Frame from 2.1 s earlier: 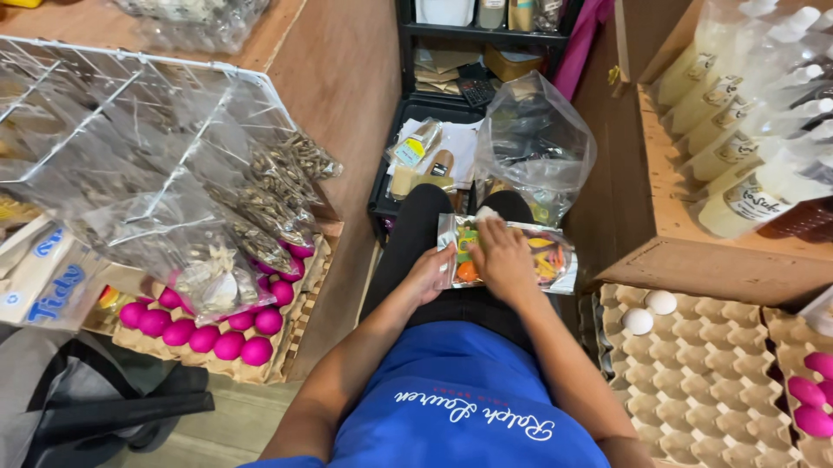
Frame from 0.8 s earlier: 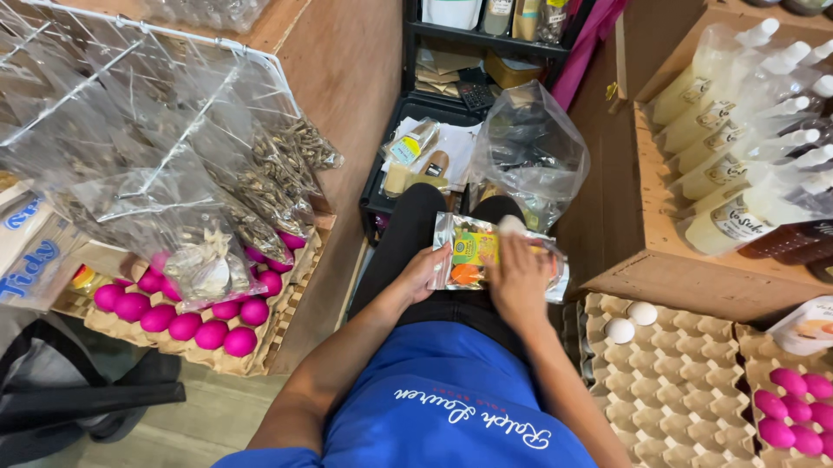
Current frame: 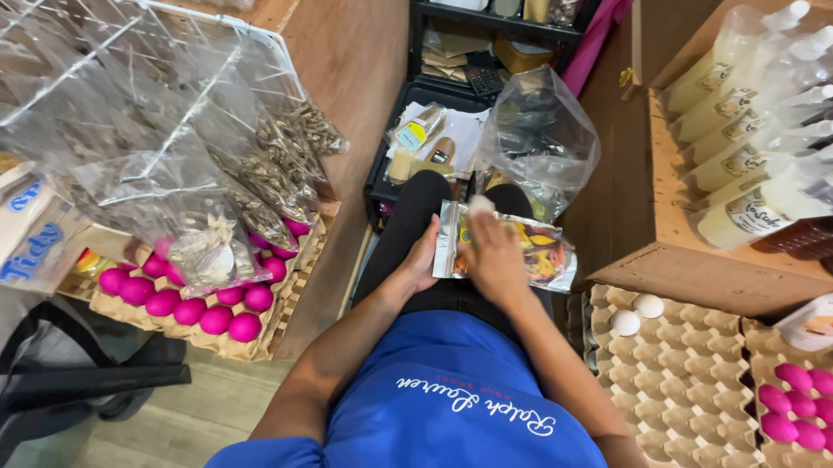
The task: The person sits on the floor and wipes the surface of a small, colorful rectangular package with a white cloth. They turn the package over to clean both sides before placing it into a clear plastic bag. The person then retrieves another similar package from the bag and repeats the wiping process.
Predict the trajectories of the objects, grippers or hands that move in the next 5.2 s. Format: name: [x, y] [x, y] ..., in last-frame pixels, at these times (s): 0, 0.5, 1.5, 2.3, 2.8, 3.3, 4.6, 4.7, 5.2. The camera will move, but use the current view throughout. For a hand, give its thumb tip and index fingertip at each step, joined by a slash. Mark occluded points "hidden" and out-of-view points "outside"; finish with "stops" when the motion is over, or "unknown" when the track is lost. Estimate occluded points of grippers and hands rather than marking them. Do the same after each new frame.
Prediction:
colorful foil snack pouch: [505, 248] [505, 246] [502, 241] [499, 229] stops
small white cloth: [480, 207] [536, 227] [476, 212] [433, 206] hidden hidden [442, 226] [456, 237] [511, 266]
left hand: [443, 214]/[470, 237] [465, 233]/[472, 245] [440, 214]/[466, 235] [460, 240]/[460, 238] [454, 234]/[460, 226] [456, 227]/[460, 236] [448, 223]/[456, 234] [450, 225]/[459, 236] [448, 225]/[446, 238]
right hand: [455, 249]/[464, 220] [519, 273]/[531, 243] [459, 258]/[466, 230] [440, 237]/[434, 227] [421, 235]/[404, 236] [431, 193]/[434, 198] [446, 263]/[436, 241] [472, 271]/[457, 256] [521, 292]/[508, 284]

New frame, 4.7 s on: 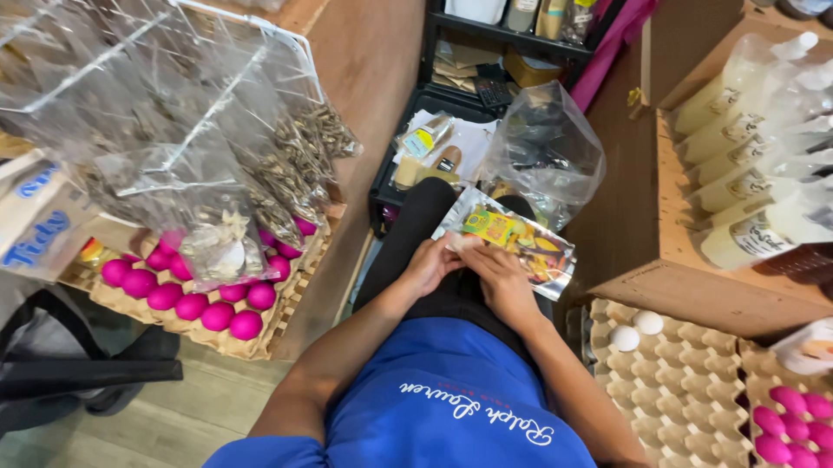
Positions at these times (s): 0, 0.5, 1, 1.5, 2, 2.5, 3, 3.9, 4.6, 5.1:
small white cloth: [463, 242] [516, 274] [509, 266] [497, 215] [532, 226] [564, 236] [569, 238] [499, 208] [483, 212] [546, 227]
right hand: [478, 277]/[463, 261] [525, 300]/[513, 292] [523, 291]/[512, 286] [480, 247]/[487, 225] [523, 230]/[531, 231] [546, 245]/[554, 247] [568, 253]/[570, 244] [467, 242]/[488, 216] [456, 254]/[474, 222] [516, 249]/[536, 234]

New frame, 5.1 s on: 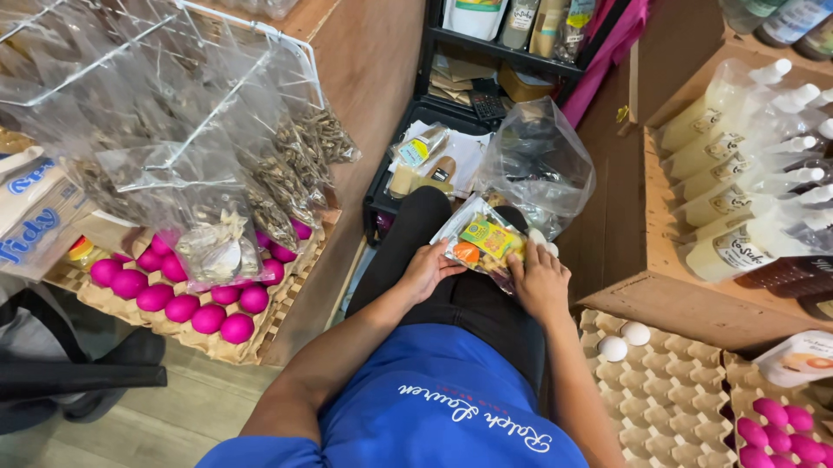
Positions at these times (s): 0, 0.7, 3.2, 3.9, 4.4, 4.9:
colorful foil snack pouch: [492, 247] [501, 234] outside hidden hidden hidden
small white cloth: [540, 241] [549, 233] hidden hidden [572, 57] hidden
left hand: [452, 235]/[456, 248] [514, 262]/[501, 248] unknown
right hand: [511, 261]/[530, 247] [527, 259]/[542, 246] outside outside [579, 55]/[571, 49] [556, 166]/[552, 163]

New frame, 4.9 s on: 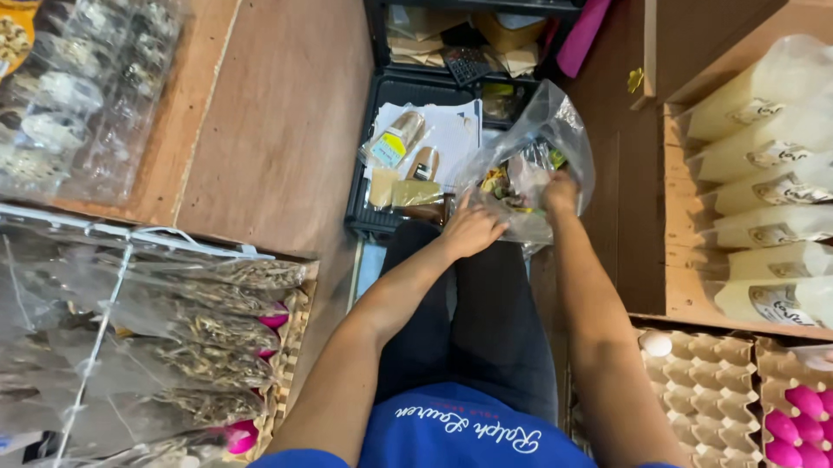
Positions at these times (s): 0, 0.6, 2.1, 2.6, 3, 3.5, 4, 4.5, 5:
large clear plastic bag: [527, 169] [529, 169] [521, 181] stops
left hand: [523, 228]/[506, 226] [536, 221]/[529, 218] [531, 214]/[520, 224] [528, 218]/[515, 228] [525, 220]/[512, 231] [522, 217]/[509, 227] [518, 214]/[508, 224] [513, 218]/[502, 230] [512, 221]/[500, 231]
right hand: [540, 181]/[534, 175] [537, 187]/[529, 189] [495, 221]/[493, 213] [495, 229]/[488, 221] [498, 223]/[493, 208] [494, 216]/[499, 209] [498, 216]/[494, 212] [490, 224]/[483, 208] [493, 224]/[489, 217]

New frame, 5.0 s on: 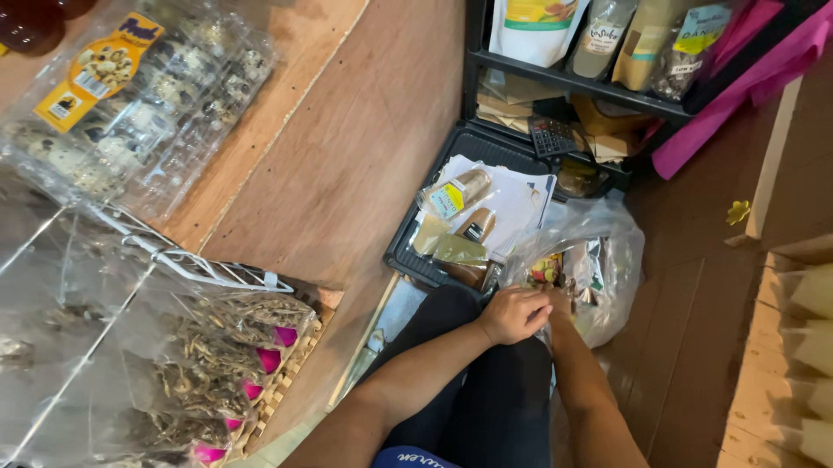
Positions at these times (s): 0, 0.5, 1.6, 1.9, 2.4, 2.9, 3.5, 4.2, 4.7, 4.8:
small white cloth: hidden hidden hidden hidden hidden hidden hidden hidden [473, 444] [506, 456]
colorful foil snack pouch: hidden hidden hidden [569, 281] [569, 290] [586, 314] [582, 347] [502, 457] [494, 435] [493, 437]
large clear plastic bag: [577, 269] [581, 272] [587, 274] [590, 287] [568, 305] [563, 327] [540, 356] [544, 365] stops
left hand: [557, 313]/[541, 319] [563, 312]/[547, 319] [571, 308]/[556, 317] [571, 312]/[556, 320] [546, 332]/[535, 336] [516, 341]/[511, 341] [520, 393]/[496, 312] [457, 420]/[461, 396] [445, 402]/[448, 362] [449, 404]/[451, 364]
right hand: [539, 303]/[537, 294] [548, 296]/[546, 298] [556, 295]/[554, 292] [573, 302]/[571, 290] [580, 307]/[576, 298] [604, 319]/[608, 305] [601, 335]/[616, 338] [576, 401]/[579, 398] [451, 467]/[451, 438] [472, 463]/[487, 437]

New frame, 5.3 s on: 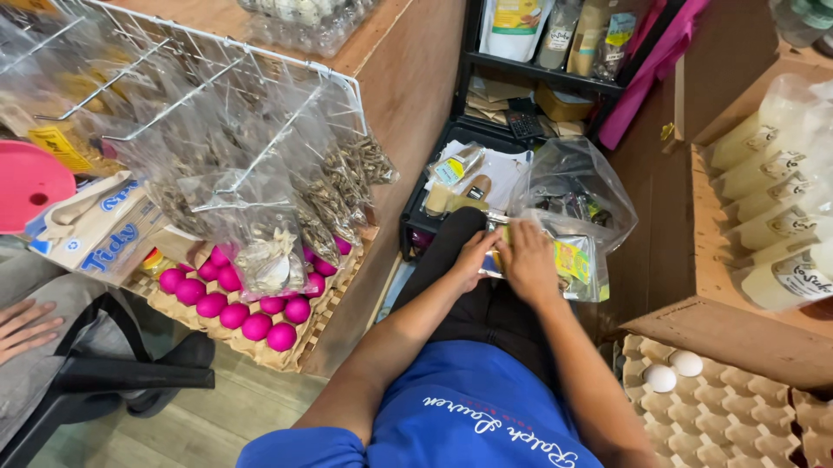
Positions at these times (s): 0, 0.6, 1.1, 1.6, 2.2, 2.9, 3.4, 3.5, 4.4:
small white cloth: [523, 222] [545, 238] [536, 230] [544, 232] [538, 222] [499, 222] [544, 245] [547, 248] [557, 244]
right hand: [493, 245]/[506, 220] [521, 263]/[533, 236] [522, 253]/[520, 228] [534, 237]/[543, 229] [523, 240]/[529, 228] [490, 244]/[502, 220] [538, 279]/[549, 247] [543, 275]/[558, 246] [551, 260]/[558, 245]

